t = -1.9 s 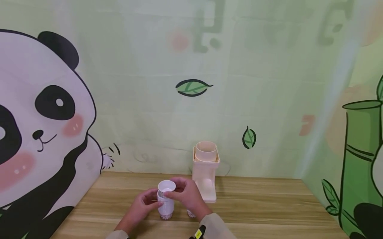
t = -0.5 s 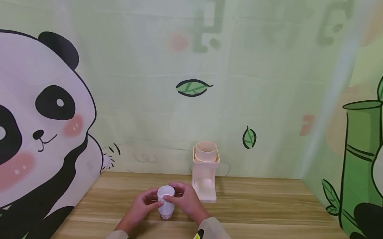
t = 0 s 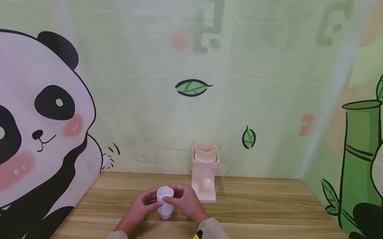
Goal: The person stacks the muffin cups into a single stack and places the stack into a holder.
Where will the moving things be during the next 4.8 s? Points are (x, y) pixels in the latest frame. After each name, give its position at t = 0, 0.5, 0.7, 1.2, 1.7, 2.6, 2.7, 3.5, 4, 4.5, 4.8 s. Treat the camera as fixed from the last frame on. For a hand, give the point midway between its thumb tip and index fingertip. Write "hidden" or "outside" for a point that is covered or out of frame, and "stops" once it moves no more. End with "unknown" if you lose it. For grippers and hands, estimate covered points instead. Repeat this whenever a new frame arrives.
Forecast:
white muffin cup: (191, 211) (191, 211) (191, 211) (191, 211) (191, 211) (191, 211) (191, 211) (193, 209) (193, 208) (192, 205) (189, 201)
right hand: (165, 185) (165, 186) (165, 186) (165, 187) (165, 186) (188, 190) (189, 193) (191, 200) (190, 200) (189, 196) (187, 192)

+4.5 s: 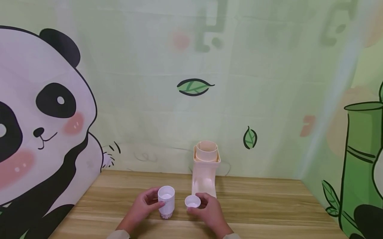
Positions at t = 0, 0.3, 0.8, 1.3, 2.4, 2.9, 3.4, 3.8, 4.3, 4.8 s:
white muffin cup: (193, 204) (190, 201) (185, 194) (180, 189) (172, 188) (170, 188) (168, 189) (167, 190) stops
right hand: (190, 196) (188, 192) (183, 185) (179, 181) (171, 180) (169, 180) (168, 180) (166, 182) stops

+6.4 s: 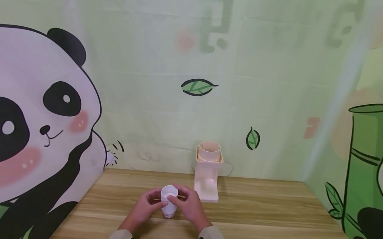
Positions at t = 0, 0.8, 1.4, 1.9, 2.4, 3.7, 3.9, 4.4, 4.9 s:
stack of white muffin cups: (169, 204) (170, 203) (177, 204) (187, 198) (198, 186) (210, 150) (211, 146) (212, 138) (213, 136)
left hand: (168, 190) (168, 190) (173, 190) (183, 184) (193, 172) (204, 140) (205, 135) (206, 129) (206, 127)
right hand: (170, 184) (172, 189) (178, 190) (189, 186) (199, 174) (211, 141) (212, 137) (213, 130) (214, 129)

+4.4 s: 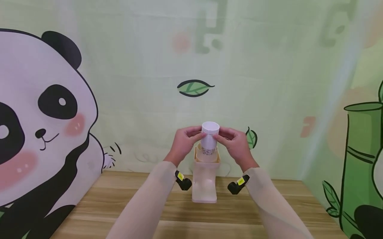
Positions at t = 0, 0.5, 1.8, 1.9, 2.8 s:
left hand: (203, 130) (203, 128) (201, 138) (202, 139) (201, 141)
right hand: (210, 131) (211, 130) (208, 139) (208, 139) (206, 142)

